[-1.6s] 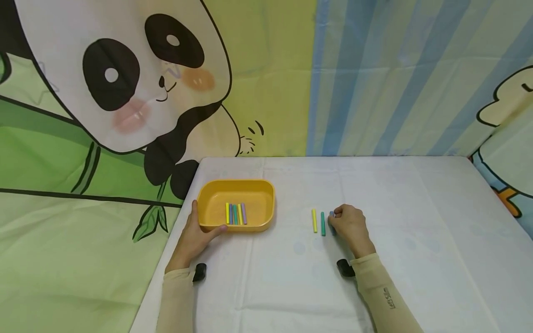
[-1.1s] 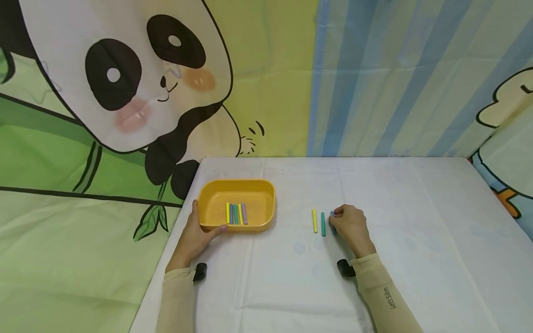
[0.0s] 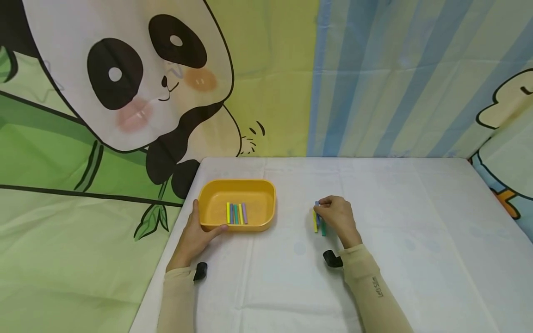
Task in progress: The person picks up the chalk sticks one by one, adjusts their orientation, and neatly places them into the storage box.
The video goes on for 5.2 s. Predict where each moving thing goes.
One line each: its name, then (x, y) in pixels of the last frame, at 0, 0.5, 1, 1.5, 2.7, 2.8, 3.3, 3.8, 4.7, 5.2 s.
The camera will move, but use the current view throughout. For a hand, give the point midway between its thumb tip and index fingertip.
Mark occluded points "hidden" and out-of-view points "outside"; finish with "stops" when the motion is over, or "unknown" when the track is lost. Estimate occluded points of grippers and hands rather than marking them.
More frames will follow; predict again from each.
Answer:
blue chalk stick: (318, 213) (310, 210) (294, 203) (276, 199) (251, 203) (250, 203) (247, 208) (248, 212) stops
right hand: (316, 206) (308, 203) (291, 197) (272, 193) (246, 197) (245, 198) (243, 203) (244, 208) (242, 207) (242, 200)

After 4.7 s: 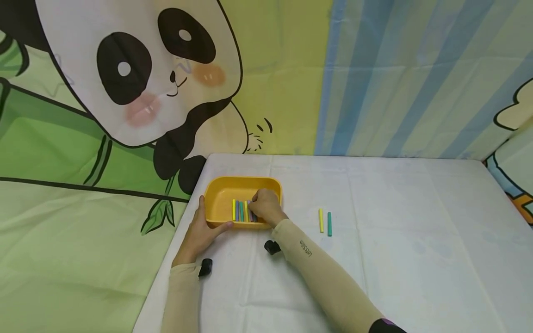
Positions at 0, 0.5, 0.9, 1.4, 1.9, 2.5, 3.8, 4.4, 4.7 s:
right hand: (248, 204) (248, 198) (251, 193) (268, 186) (291, 187) (318, 196) (330, 217) stops

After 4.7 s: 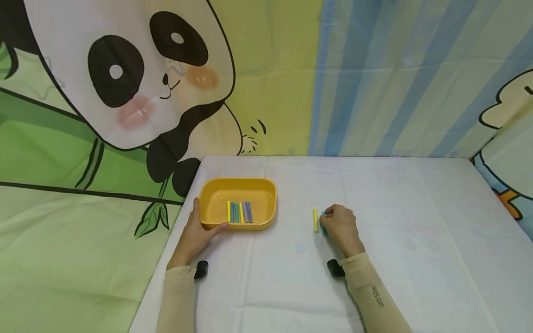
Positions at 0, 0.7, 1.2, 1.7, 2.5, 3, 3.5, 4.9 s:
green chalk stick: (324, 223) (325, 223) (324, 218) (315, 212) (290, 204) (271, 201) (259, 198) (252, 211)
right hand: (323, 217) (324, 217) (323, 211) (314, 204) (286, 197) (268, 194) (255, 193) (249, 205)

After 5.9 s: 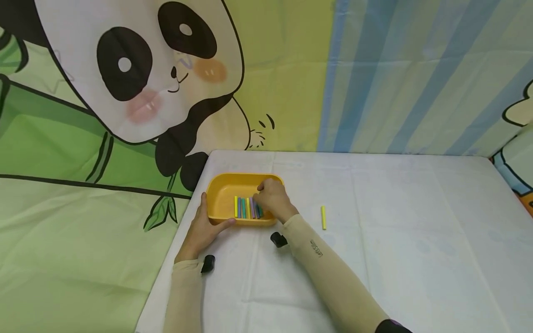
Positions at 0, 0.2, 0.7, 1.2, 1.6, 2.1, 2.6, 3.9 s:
yellow chalk stick: (324, 217) (324, 217) (324, 217) (324, 217) (324, 217) (325, 219) (325, 218) (305, 206)
right hand: (254, 194) (257, 192) (276, 184) (308, 192) (324, 205) (324, 213) (324, 212) (303, 201)

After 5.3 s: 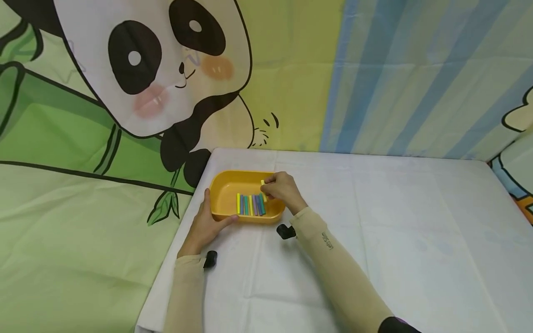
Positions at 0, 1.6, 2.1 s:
yellow chalk stick: (264, 191) (267, 206) (267, 211)

